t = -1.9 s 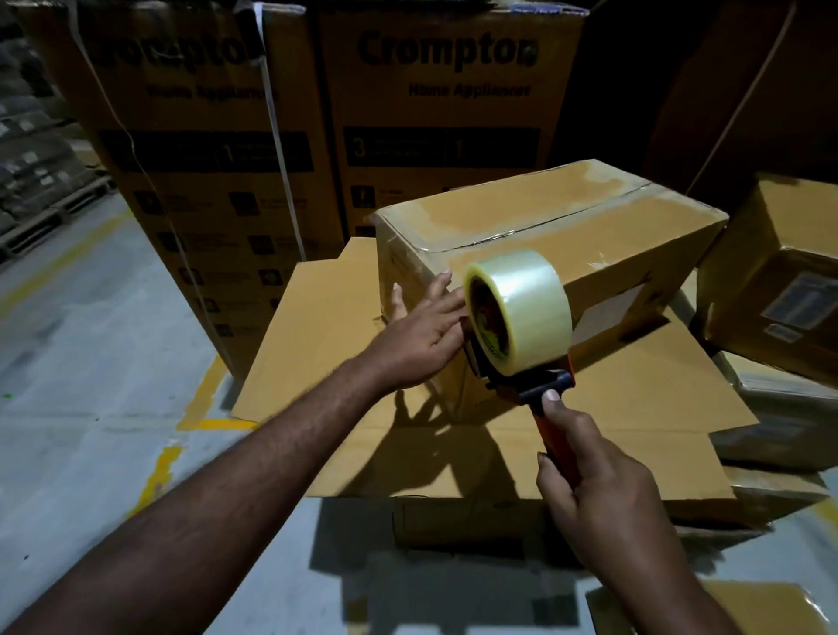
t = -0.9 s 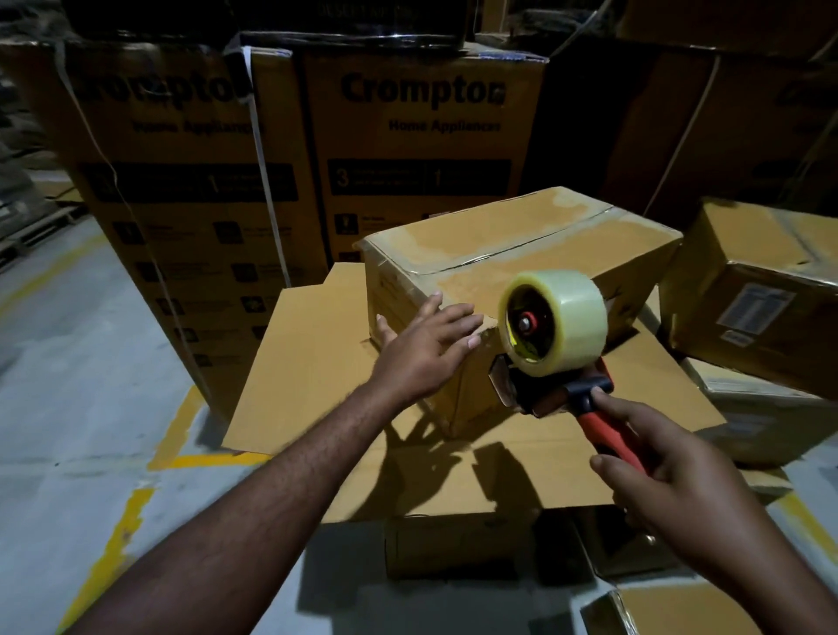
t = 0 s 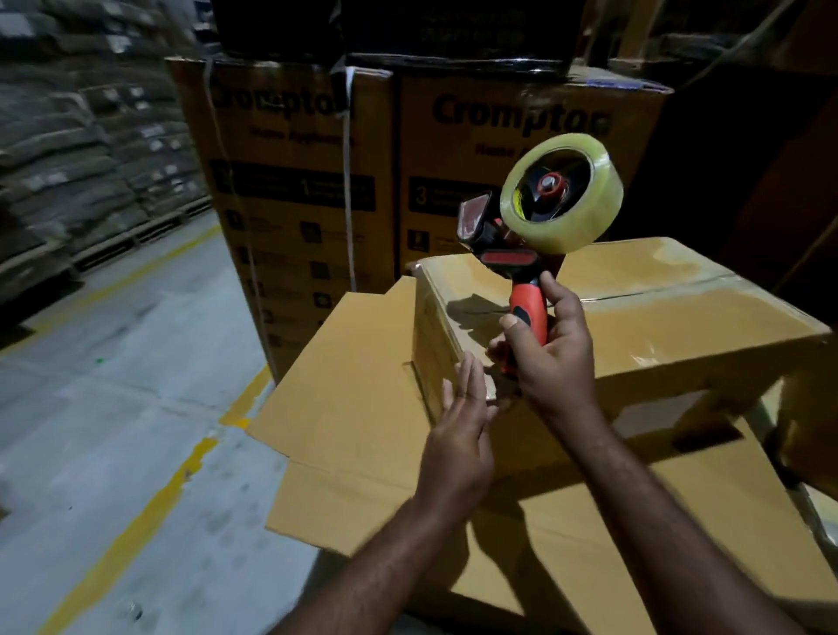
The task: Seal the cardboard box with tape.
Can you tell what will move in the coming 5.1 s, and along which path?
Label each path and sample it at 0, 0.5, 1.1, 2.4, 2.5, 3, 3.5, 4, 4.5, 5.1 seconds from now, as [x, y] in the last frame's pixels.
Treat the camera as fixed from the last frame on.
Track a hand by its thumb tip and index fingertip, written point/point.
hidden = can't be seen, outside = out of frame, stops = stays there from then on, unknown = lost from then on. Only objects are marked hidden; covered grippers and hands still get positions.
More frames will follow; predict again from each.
red tape dispenser with clear tape roll: [540, 236] [519, 252] [522, 255] [507, 253] [507, 252] [505, 252] [470, 242] [540, 229] [591, 243] [698, 222]
large brown cardboard box with pale taped edges: [609, 354] [594, 340] [594, 350] [604, 357] [608, 358] [609, 356] [597, 355] [490, 365] [491, 375] [491, 375]
left hand: [492, 409]/[474, 353] [484, 393]/[462, 347] [477, 313]/[447, 271] [413, 269]/[419, 267] [415, 273]/[420, 274] [459, 297]/[412, 261] [418, 272]/[408, 257] [353, 268]/[372, 252] [505, 212]/[515, 256] [648, 241]/[640, 269]
right hand: [508, 321]/[540, 273] [494, 328]/[521, 281] [500, 336]/[527, 287] [493, 327]/[513, 280] [491, 328]/[513, 281] [490, 326]/[511, 280] [455, 306]/[477, 264] [522, 299]/[546, 257] [558, 319]/[594, 274] [664, 340]/[715, 266]

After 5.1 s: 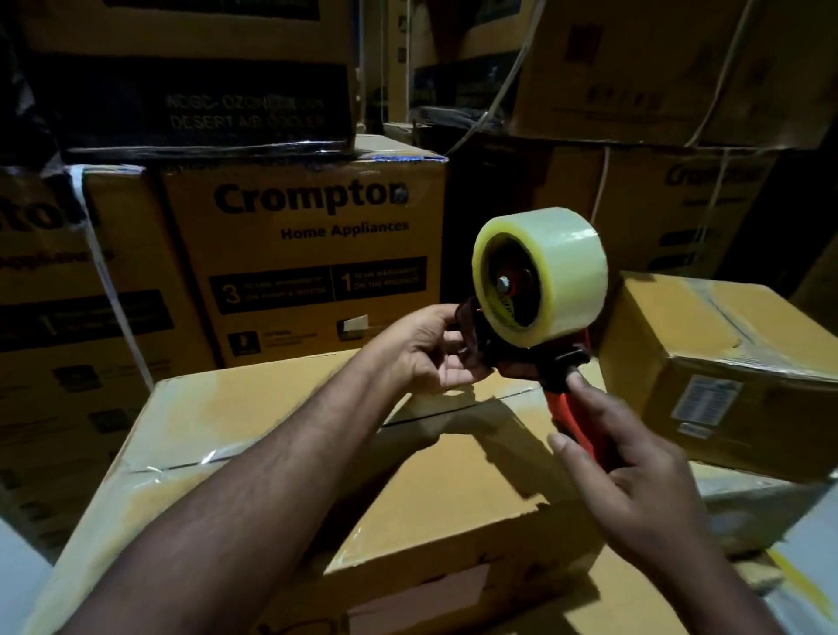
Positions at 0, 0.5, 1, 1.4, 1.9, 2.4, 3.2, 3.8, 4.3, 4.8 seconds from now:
red tape dispenser with clear tape roll: [537, 318] [672, 294] [580, 310] [570, 305] [557, 303] [550, 305] [560, 308] [620, 348] [615, 346] [680, 401]
large brown cardboard box with pale taped edges: [360, 498] [360, 498] [360, 498] [360, 498] [360, 498] [360, 498] [411, 464] [418, 474] [409, 465] [406, 468]
left hand: [487, 317]/[489, 343] [552, 318]/[560, 320] [515, 313]/[519, 316] [503, 314]/[515, 311] [500, 309]/[506, 311] [500, 312]/[500, 314] [507, 323]/[500, 339] [519, 324]/[508, 335] [546, 358]/[540, 338] [544, 351]/[537, 335]
right hand: [554, 453]/[568, 362] [678, 412]/[703, 338] [603, 393]/[607, 335] [582, 367]/[594, 324] [572, 361]/[584, 318] [565, 366]/[578, 320] [580, 375]/[580, 324] [649, 441]/[645, 371] [636, 435]/[636, 365] [715, 525]/[715, 440]

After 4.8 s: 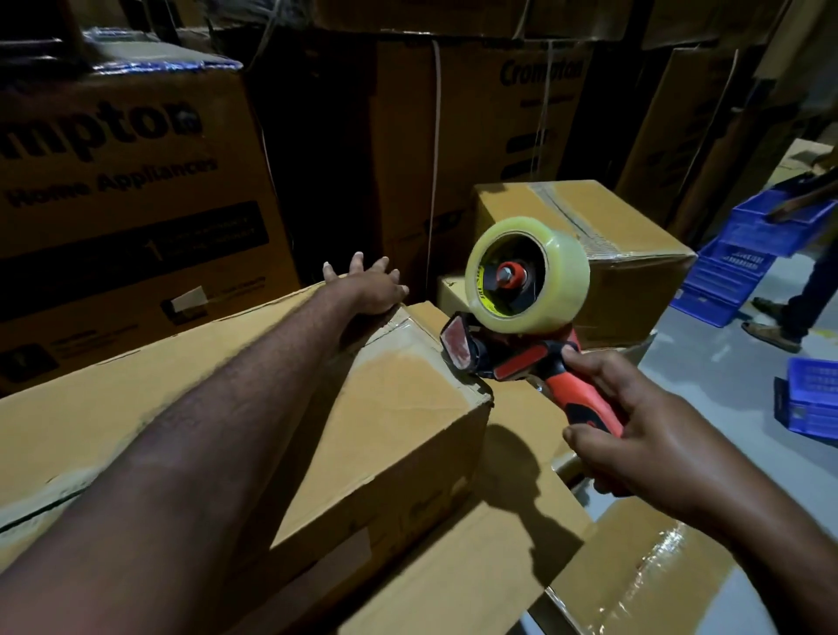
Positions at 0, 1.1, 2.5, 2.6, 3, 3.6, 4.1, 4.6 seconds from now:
red tape dispenser with clear tape roll: [521, 317] [611, 406] [573, 430] [563, 429] [586, 439] [566, 459] [574, 434] [429, 419]
large brown cardboard box with pale taped edges: [281, 452] [329, 505] [352, 578] [351, 577] [332, 603] [295, 588] outside outside
left hand: [403, 286]/[397, 270] [456, 322]/[455, 304] [491, 387]/[503, 374] [488, 389]/[497, 374] [493, 382]/[501, 376] [472, 418]/[488, 389] [435, 403]/[443, 376] [345, 444]/[370, 396]
right hand: [562, 430]/[554, 349] [613, 529]/[629, 448] [593, 559]/[601, 483] [595, 564]/[596, 481] [596, 553]/[604, 480] [589, 573]/[603, 506] [584, 522]/[587, 448] [433, 454]/[433, 429]

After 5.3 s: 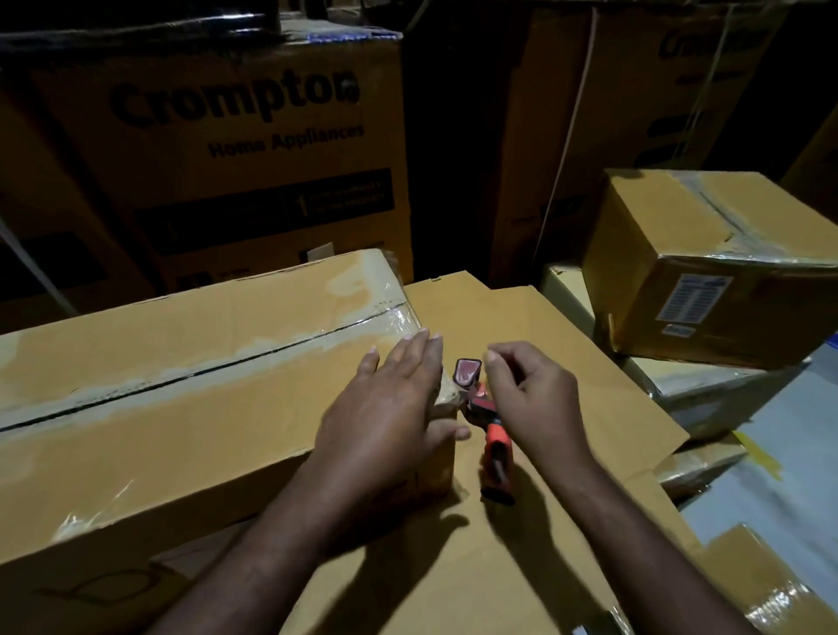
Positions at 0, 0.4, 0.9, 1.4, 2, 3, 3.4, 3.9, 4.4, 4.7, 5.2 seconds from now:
large brown cardboard box with pale taped edges: [229, 426] [243, 403] [254, 409] [273, 400] [262, 401] [255, 405] [227, 419] [201, 431] [231, 446] [232, 449] [184, 439]
left hand: [468, 420]/[440, 323] [412, 351]/[406, 291] [400, 289]/[359, 251] [381, 249]/[373, 247] [388, 243]/[377, 254] [388, 238]/[384, 234] [405, 264]/[395, 245] [455, 358]/[457, 332] [121, 507]/[92, 459] outside outside
right hand: [495, 355]/[487, 348] [424, 362]/[426, 310] [417, 364]/[420, 319] [420, 358]/[423, 311] [386, 275]/[386, 295] [441, 386]/[442, 352] [432, 405]/[459, 411] [447, 392]/[470, 406] [382, 461]/[371, 408] [315, 449]/[335, 406] [320, 382]/[349, 334]

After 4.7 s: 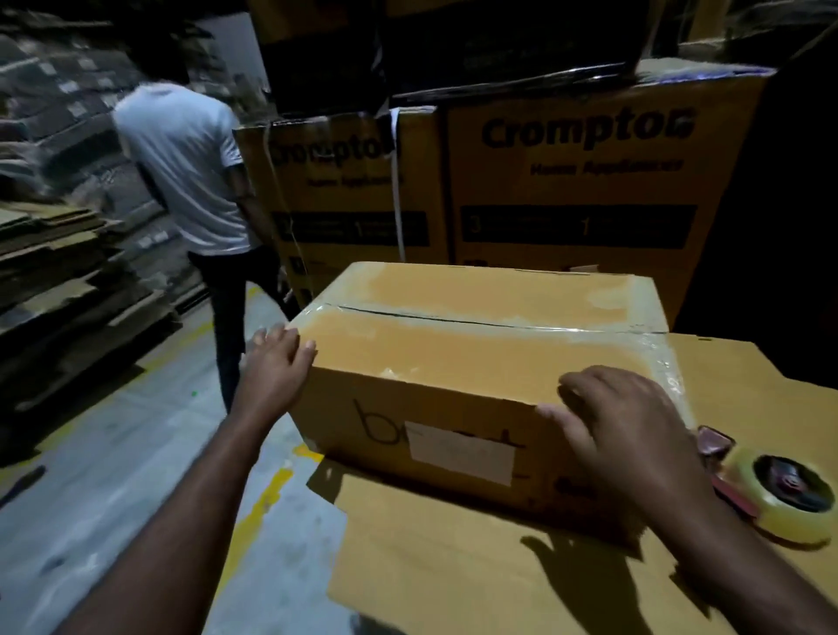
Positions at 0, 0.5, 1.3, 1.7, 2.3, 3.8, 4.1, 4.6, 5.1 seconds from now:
large brown cardboard box with pale taped edges: [478, 380] [449, 357] [466, 357] [486, 430] [499, 471] hidden outside outside outside
left hand: [313, 340]/[302, 340] [279, 296]/[285, 285] [488, 393]/[419, 374] [383, 397]/[386, 383] [406, 380]/[384, 327] unknown
right hand: [544, 403]/[566, 386] [567, 358]/[603, 334] [647, 311]/[681, 312] [594, 387]/[591, 372] [608, 412]/[636, 359] unknown

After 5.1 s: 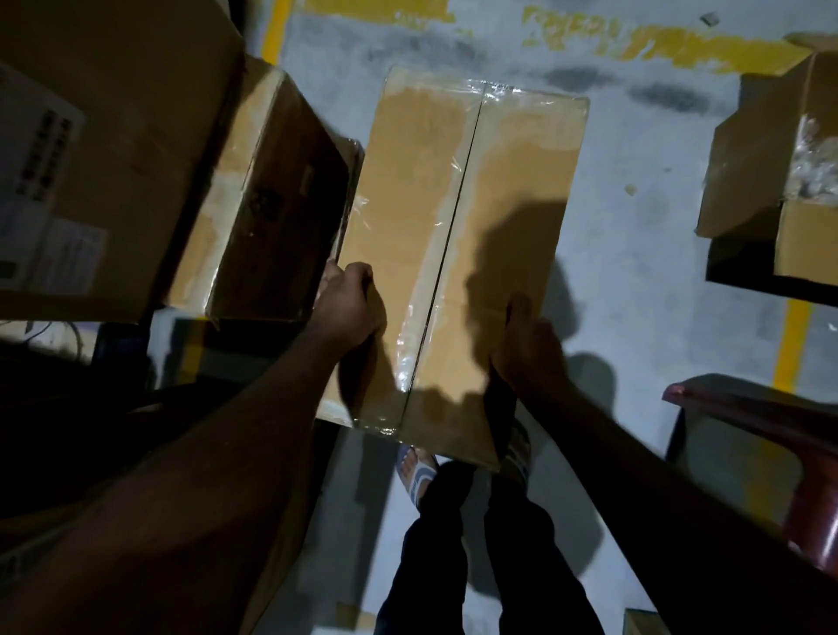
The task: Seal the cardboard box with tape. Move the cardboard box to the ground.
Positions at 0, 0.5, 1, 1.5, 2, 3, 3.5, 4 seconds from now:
left hand: [366, 317]/[368, 278] [426, 394]/[396, 336] outside outside outside outside unknown
right hand: [504, 328]/[512, 313] [450, 392]/[470, 342] outside outside unknown

